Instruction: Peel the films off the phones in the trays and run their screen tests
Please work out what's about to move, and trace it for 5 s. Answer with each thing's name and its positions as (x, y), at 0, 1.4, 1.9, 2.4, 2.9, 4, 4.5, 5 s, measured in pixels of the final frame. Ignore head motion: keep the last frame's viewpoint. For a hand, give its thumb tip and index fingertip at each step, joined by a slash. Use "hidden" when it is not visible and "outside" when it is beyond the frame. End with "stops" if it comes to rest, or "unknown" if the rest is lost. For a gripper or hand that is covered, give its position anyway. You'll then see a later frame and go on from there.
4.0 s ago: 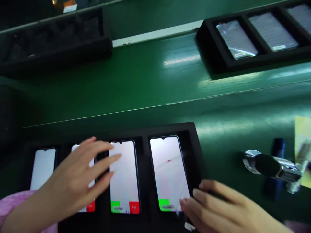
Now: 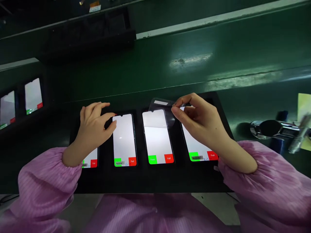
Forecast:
clear screen film with barcode label: (161, 113) (153, 135) stops
clear screen film with barcode label: (124, 140) (103, 168) (126, 141) (118, 110) (125, 132) (120, 137) stops
clear screen film with barcode label: (91, 155) (91, 155) (91, 155) (91, 155) (91, 155) (72, 157) (101, 144) (93, 105)
left hand: (113, 119)/(115, 117) (69, 168)/(76, 171) (81, 153)/(84, 139) (83, 139)/(88, 132) (88, 121)/(90, 120) (47, 148)/(48, 151) (69, 128)/(71, 123) (70, 124)/(71, 118)
right hand: (172, 110)/(176, 111) (126, 180)/(126, 183) (120, 157)/(125, 163) (118, 97)/(126, 98) (131, 135)/(122, 132) unknown

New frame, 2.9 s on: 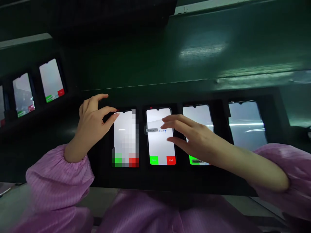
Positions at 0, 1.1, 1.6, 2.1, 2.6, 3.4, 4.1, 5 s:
clear screen film with barcode label: (160, 128) (154, 134) stops
clear screen film with barcode label: (126, 138) (98, 152) (127, 139) (120, 95) (117, 99) (113, 112) (118, 135) (118, 135)
left hand: (116, 114)/(116, 113) (76, 143)/(80, 147) (95, 121)/(98, 115) (95, 116)/(96, 110) (110, 125)/(104, 110) (110, 133)/(105, 109) (90, 166)/(94, 161) unknown

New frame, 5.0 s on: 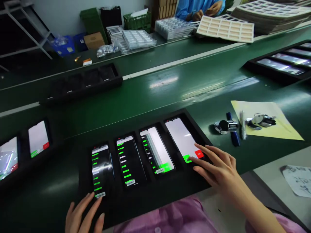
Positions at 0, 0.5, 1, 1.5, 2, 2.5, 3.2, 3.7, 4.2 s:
right hand: (201, 167)/(194, 160) (174, 154)/(172, 141) (185, 150)/(180, 141) (152, 149)/(150, 141) (181, 144)/(174, 137) (174, 145)/(171, 135) (158, 164)/(156, 150) (164, 176)/(160, 167) (172, 177)/(166, 159)

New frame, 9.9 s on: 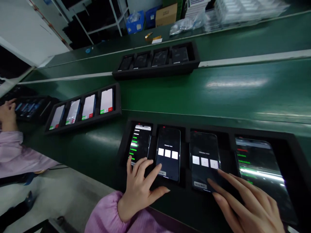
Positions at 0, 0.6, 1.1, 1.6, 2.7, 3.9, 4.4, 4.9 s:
left hand: (167, 186)/(161, 165) (170, 191)/(165, 164) (166, 187)/(164, 165) (165, 185)/(163, 165) (174, 177)/(168, 154) (128, 174)/(126, 162) (131, 178)/(126, 162) (150, 188)/(149, 173)
right hand: (217, 193)/(210, 181) (218, 192)/(211, 182) (217, 186)/(208, 178) (277, 199)/(257, 181) (221, 192)/(213, 182) (219, 189)/(211, 180) (220, 189)/(212, 181) (218, 181)/(211, 167)

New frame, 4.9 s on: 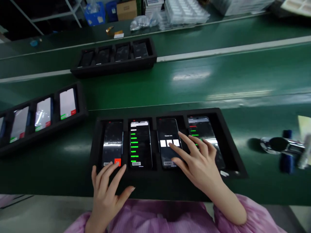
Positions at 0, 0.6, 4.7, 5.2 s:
left hand: (127, 182)/(123, 167) (131, 177)/(130, 164) unknown
right hand: (177, 156)/(173, 146) (226, 175)/(213, 165) (202, 111)/(202, 110) (202, 111)/(203, 109)

